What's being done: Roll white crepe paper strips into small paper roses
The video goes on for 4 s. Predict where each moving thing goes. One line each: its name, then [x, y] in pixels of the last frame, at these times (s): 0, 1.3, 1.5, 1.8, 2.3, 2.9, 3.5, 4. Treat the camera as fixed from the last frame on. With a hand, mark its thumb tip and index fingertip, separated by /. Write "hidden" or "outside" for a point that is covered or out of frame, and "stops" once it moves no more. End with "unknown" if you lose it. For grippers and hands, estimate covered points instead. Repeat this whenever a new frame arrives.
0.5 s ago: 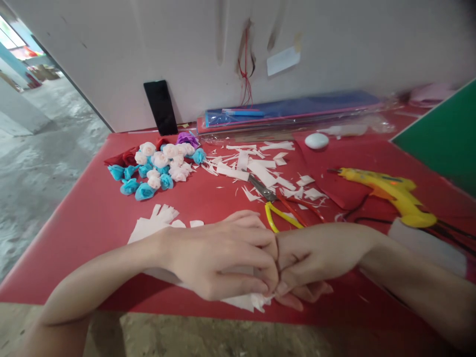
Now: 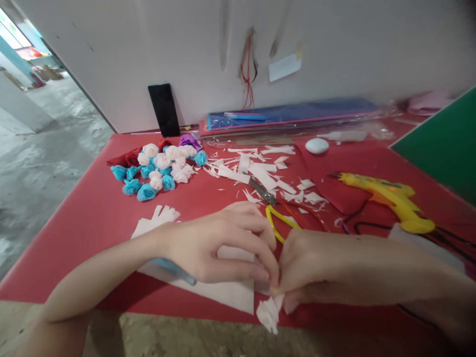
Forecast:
white paper rose on wire stem: [269, 312] [261, 303] [262, 237] [269, 215] [263, 229] [267, 234] [266, 251] [267, 265]
left hand: [270, 275]/[272, 288] [273, 285]/[270, 293] [265, 223]/[272, 224] [248, 221]/[274, 201] [246, 233]/[277, 221] [253, 232]/[279, 227] [257, 211]/[269, 233] [272, 246]/[261, 259]

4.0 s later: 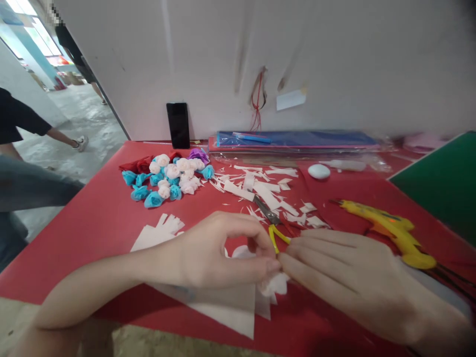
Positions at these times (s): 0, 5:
white paper rose on wire stem: [274, 284] [294, 293]
left hand: [281, 265]/[270, 277] [256, 259]/[286, 284]
right hand: [306, 264]/[277, 267] [298, 280]/[279, 284]

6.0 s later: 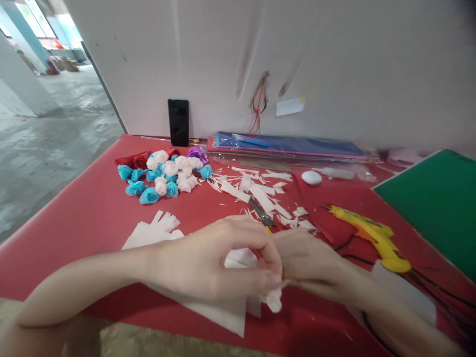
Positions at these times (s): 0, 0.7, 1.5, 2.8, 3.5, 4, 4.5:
white paper rose on wire stem: [273, 297] [267, 303] [292, 246] [271, 236] [292, 278] [294, 274] [296, 275]
left hand: [280, 280]/[273, 291] [274, 291]/[274, 301] [279, 253]/[289, 249] [272, 245]/[277, 249] [290, 272]/[288, 271] [288, 278]/[291, 275] [290, 285]/[298, 272]
right hand: [285, 281]/[270, 290] [280, 285]/[268, 297] [290, 257]/[269, 284] [274, 248]/[257, 239] [278, 255]/[262, 253] [268, 259]/[253, 266] [270, 257]/[254, 264]

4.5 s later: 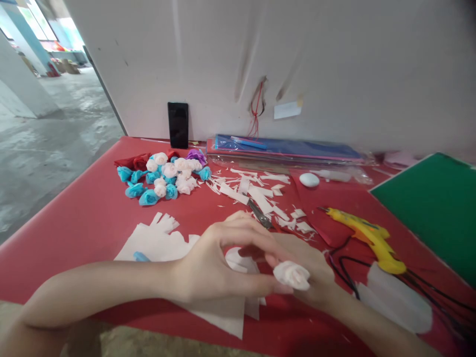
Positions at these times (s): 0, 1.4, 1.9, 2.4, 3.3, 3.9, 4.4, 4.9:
white paper rose on wire stem: [292, 276] [291, 238] [283, 237] [269, 218] [230, 225] stops
right hand: [268, 258]/[251, 265] [283, 236]/[264, 241] [284, 238]/[262, 244] [268, 229]/[255, 245] [230, 237]/[230, 251] [229, 235]/[228, 250] stops

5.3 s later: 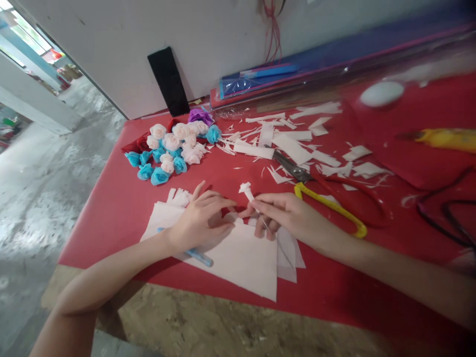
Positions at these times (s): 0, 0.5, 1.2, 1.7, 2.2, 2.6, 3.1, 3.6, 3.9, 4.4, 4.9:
white paper rose on wire stem: [246, 189] [245, 190] [246, 189] [246, 190] [248, 188] [248, 188] [248, 188] [245, 192] [245, 192] [247, 189] [297, 196]
white crepe paper petal: [232, 217] [234, 219] [234, 220] [235, 219] [236, 217] [236, 218] [236, 220] [233, 219] [233, 216] [230, 211] [238, 227]
left hand: [234, 222]/[236, 209] [233, 221]/[236, 206] [231, 214]/[230, 217] [228, 213]/[232, 217] [227, 213]/[232, 218] [232, 214]/[235, 211] [229, 215]/[231, 219] [233, 215]/[231, 219] [227, 208]/[229, 212] [226, 203]/[220, 208] [234, 204]/[258, 208]
right hand: [248, 203]/[244, 217] [246, 204]/[248, 217] [247, 204]/[245, 217] [248, 204]/[245, 218] [250, 201]/[245, 214] [251, 202]/[248, 216] [249, 202]/[248, 216] [248, 207]/[250, 221] [247, 205]/[252, 219] [249, 204]/[251, 218] [285, 217]/[280, 249]

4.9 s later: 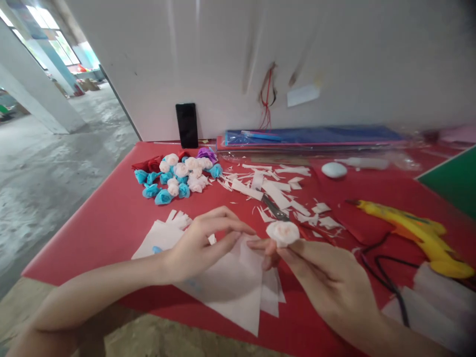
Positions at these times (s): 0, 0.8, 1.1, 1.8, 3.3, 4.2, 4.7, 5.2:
white paper rose on wire stem: [283, 233] [268, 231] [271, 245] [286, 303] [275, 268] [303, 250] [306, 241] [293, 265]
white crepe paper petal: [245, 248] [272, 245] [280, 263] [294, 321] hidden hidden hidden hidden
white crepe paper petal: hidden hidden hidden hidden hidden [258, 225] [272, 228] [280, 242]
left hand: [237, 232]/[255, 238] [266, 245]/[269, 244] [277, 261]/[270, 265] [279, 321]/[273, 317] [272, 275]/[289, 267] [266, 234]/[259, 220] [266, 237]/[274, 239] [275, 256]/[282, 251]
right hand: [274, 248]/[270, 272] [276, 245]/[254, 271] [286, 254]/[274, 290] [286, 355]/[271, 336] [265, 280]/[256, 296] [280, 245]/[267, 247] [282, 245]/[273, 253] [281, 257]/[268, 253]

